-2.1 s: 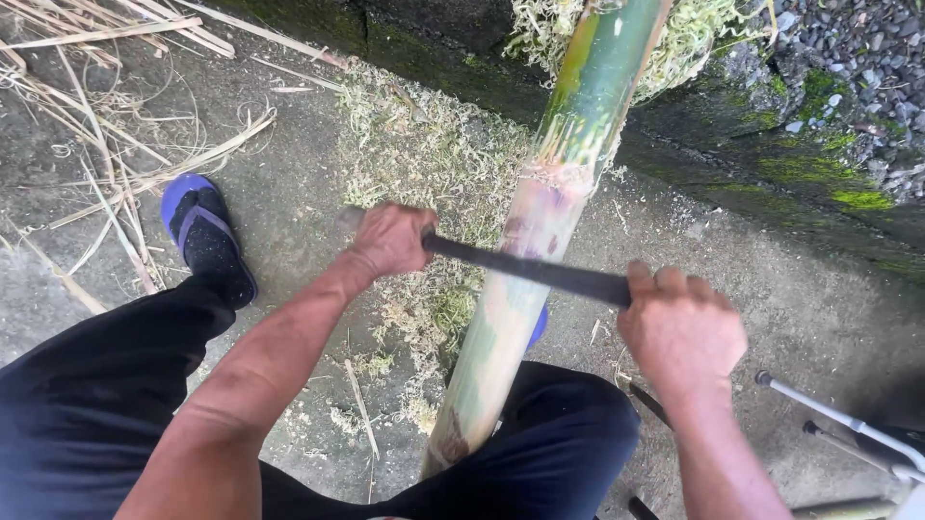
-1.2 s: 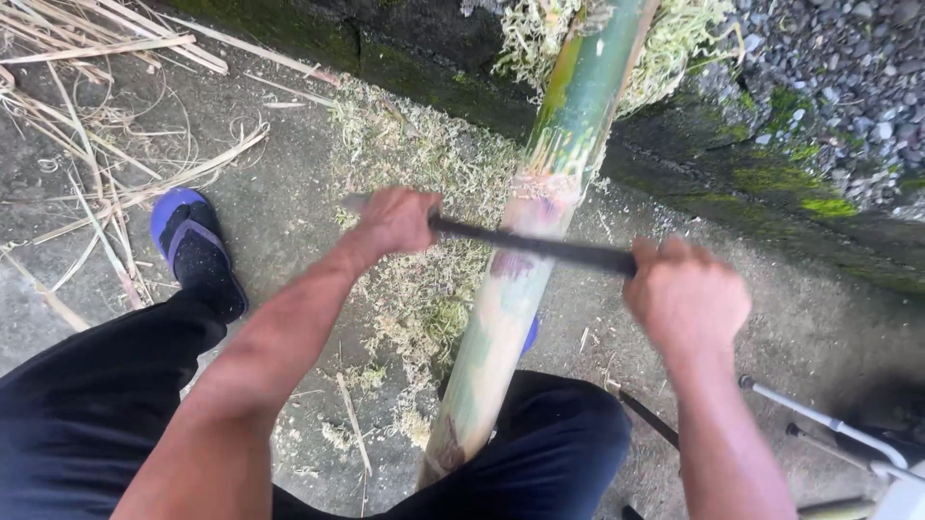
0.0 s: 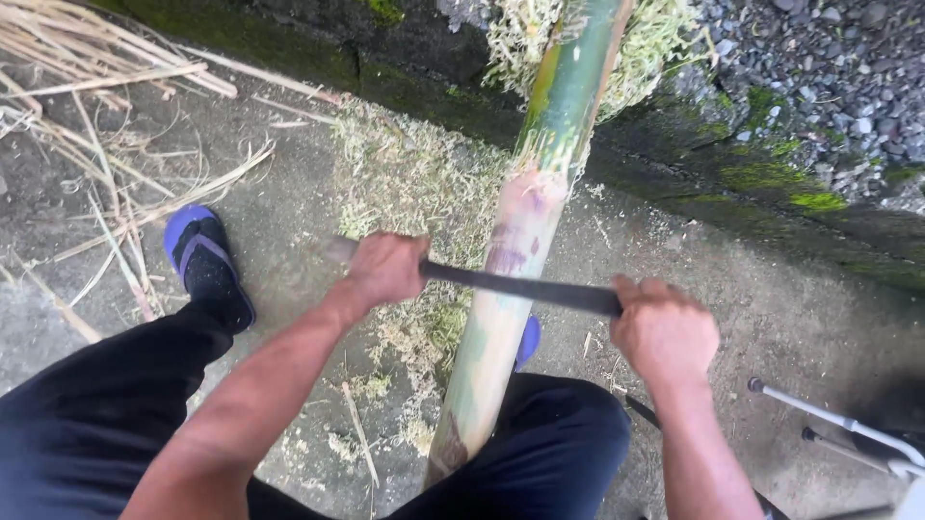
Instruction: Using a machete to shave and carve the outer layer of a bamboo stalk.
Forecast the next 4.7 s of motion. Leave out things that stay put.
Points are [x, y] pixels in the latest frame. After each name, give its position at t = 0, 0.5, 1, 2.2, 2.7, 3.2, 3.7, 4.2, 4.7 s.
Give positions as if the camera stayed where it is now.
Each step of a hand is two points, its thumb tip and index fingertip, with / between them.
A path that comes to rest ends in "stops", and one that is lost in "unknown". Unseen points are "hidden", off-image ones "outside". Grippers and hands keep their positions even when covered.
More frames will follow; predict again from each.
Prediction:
dark-bladed machete: [488, 283] [493, 244] [494, 182] [457, 302] [429, 313] [456, 190] [434, 277] [429, 293] [457, 192]
left hand: [404, 265]/[413, 264] [412, 237]/[427, 233] [417, 196]/[431, 187] [394, 302]/[391, 295] [382, 317]/[374, 310] [409, 187]/[393, 185] [402, 275]/[385, 281] [386, 286]/[374, 293] [416, 196]/[401, 196]
right hand: [620, 289]/[625, 276] [634, 251]/[641, 256] [649, 172]/[644, 175] [589, 312]/[579, 286] [556, 310]/[547, 283] [582, 195]/[573, 190] [549, 268]/[540, 253] [548, 277]/[538, 264] [588, 198]/[568, 191]

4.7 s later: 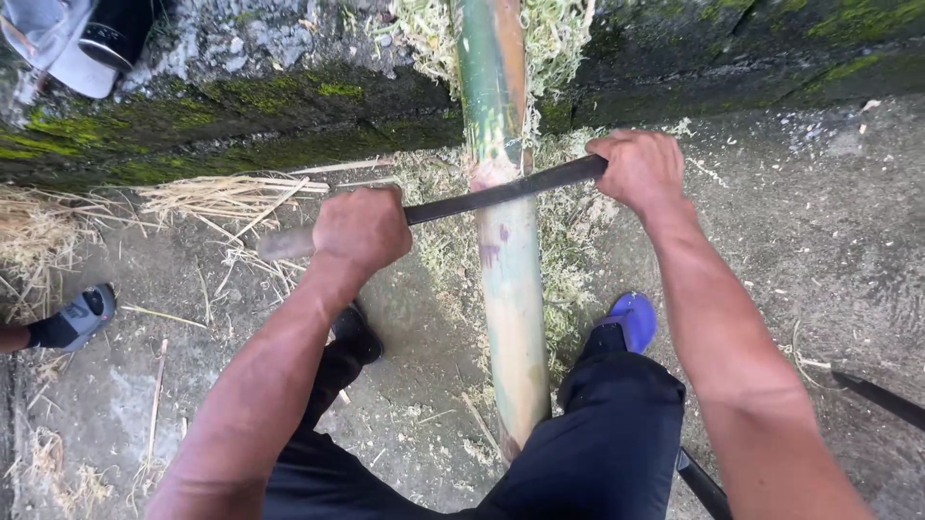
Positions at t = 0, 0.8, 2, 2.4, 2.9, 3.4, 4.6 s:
dark-bladed machete: [449, 207] [454, 251] [463, 335] [465, 295] [464, 255] [465, 324] [473, 290]
left hand: [393, 222]/[387, 226] [401, 256]/[388, 265] [407, 341]/[401, 345] [404, 300]/[404, 309] [402, 259]/[400, 267] [401, 328]/[405, 331] [415, 295]/[414, 296]
right hand: [614, 162]/[591, 162] [614, 202]/[600, 195] [626, 296]/[604, 272] [626, 244]/[614, 237] [610, 203]/[618, 209] [614, 286]/[606, 274] [636, 258]/[620, 241]

